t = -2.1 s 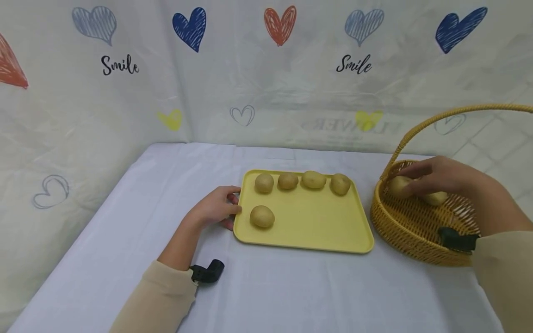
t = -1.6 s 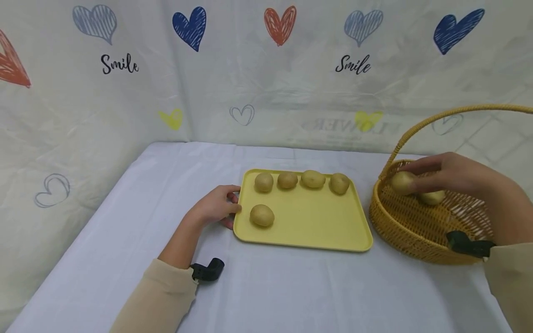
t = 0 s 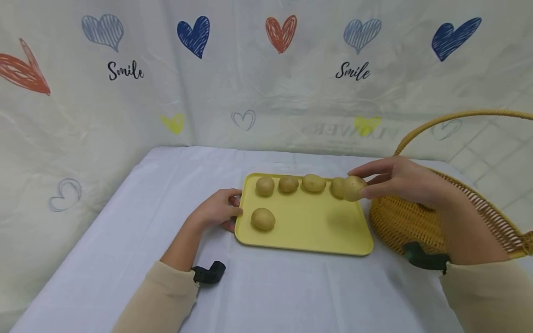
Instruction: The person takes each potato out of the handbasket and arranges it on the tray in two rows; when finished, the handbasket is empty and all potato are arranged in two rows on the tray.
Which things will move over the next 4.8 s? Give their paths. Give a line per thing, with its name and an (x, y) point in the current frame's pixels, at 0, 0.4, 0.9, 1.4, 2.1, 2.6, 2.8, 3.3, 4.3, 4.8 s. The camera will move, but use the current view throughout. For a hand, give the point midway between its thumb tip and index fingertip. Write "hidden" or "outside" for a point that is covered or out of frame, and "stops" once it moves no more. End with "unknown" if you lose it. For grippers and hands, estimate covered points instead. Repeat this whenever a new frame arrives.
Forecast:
round yellow potato: (354, 189) (334, 194) (314, 203) (298, 209) (290, 217) (289, 219) stops
right hand: (362, 184) (343, 192) (324, 201) (308, 205) (298, 214) (297, 216) (297, 217) (302, 212) (328, 191) (345, 182)

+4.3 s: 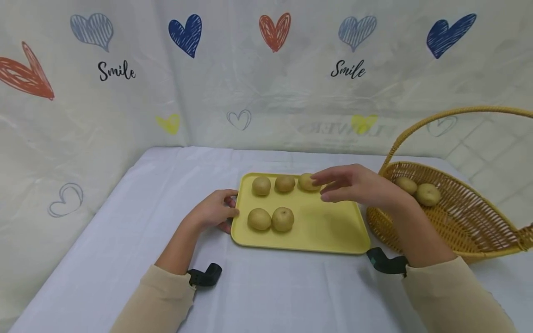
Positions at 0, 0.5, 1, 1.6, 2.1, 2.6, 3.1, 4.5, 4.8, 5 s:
right hand: (324, 191) (341, 181) (353, 176) (368, 171) (388, 169) (403, 170) (415, 169) (443, 190) (440, 193) (435, 196)

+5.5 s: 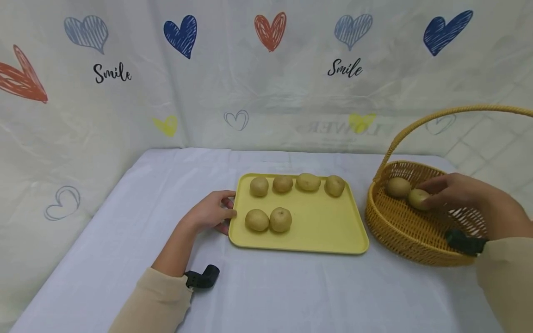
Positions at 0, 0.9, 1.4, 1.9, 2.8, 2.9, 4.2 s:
oval yellow potato: (420, 199) (421, 191) (425, 181) (417, 177) (403, 176) (399, 177) (370, 183)
right hand: (429, 196) (432, 188) (434, 179) (427, 174) (412, 173) (410, 174) (381, 180)

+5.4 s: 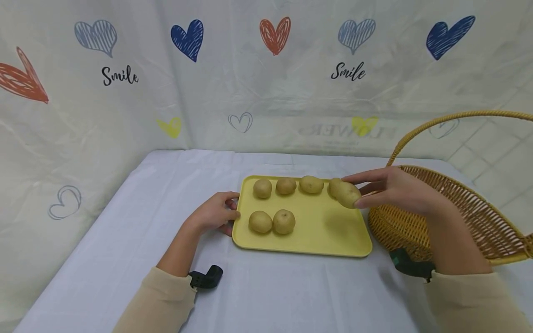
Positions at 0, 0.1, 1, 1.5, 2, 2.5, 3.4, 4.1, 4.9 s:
oval yellow potato: (348, 194) (345, 196) (323, 211) (316, 220) stops
right hand: (356, 194) (353, 196) (331, 210) (322, 219) (320, 220) (326, 216) (338, 200) (346, 188) (365, 177)

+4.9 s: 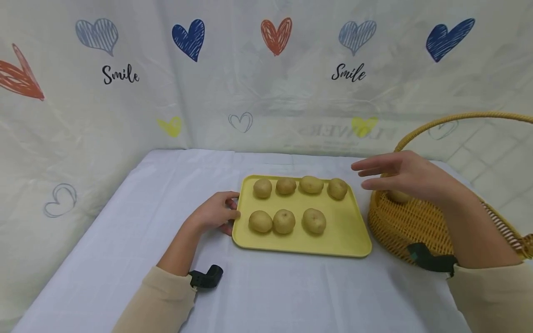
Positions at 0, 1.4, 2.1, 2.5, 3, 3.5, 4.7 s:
round yellow-brown potato: (400, 195) (400, 195) (400, 195) (399, 193) (399, 193) (398, 192) (397, 183)
right hand: (365, 177) (403, 175) (411, 181) (411, 189) (409, 192) (408, 192) (407, 182)

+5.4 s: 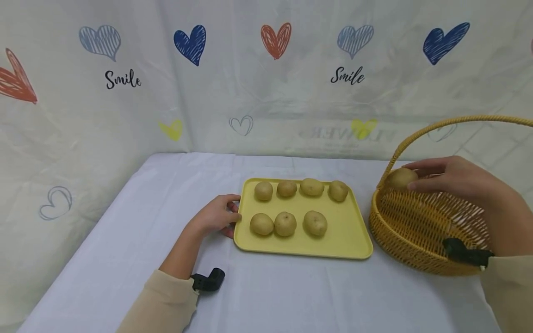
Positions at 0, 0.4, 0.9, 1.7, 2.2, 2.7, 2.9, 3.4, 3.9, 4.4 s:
round yellow-brown potato: (402, 179) (402, 180) (392, 184) (367, 200) (353, 211) (345, 214) (342, 220) (341, 228) stops
right hand: (413, 176) (412, 177) (403, 182) (378, 199) (364, 211) (352, 214) (350, 221) (349, 229) stops

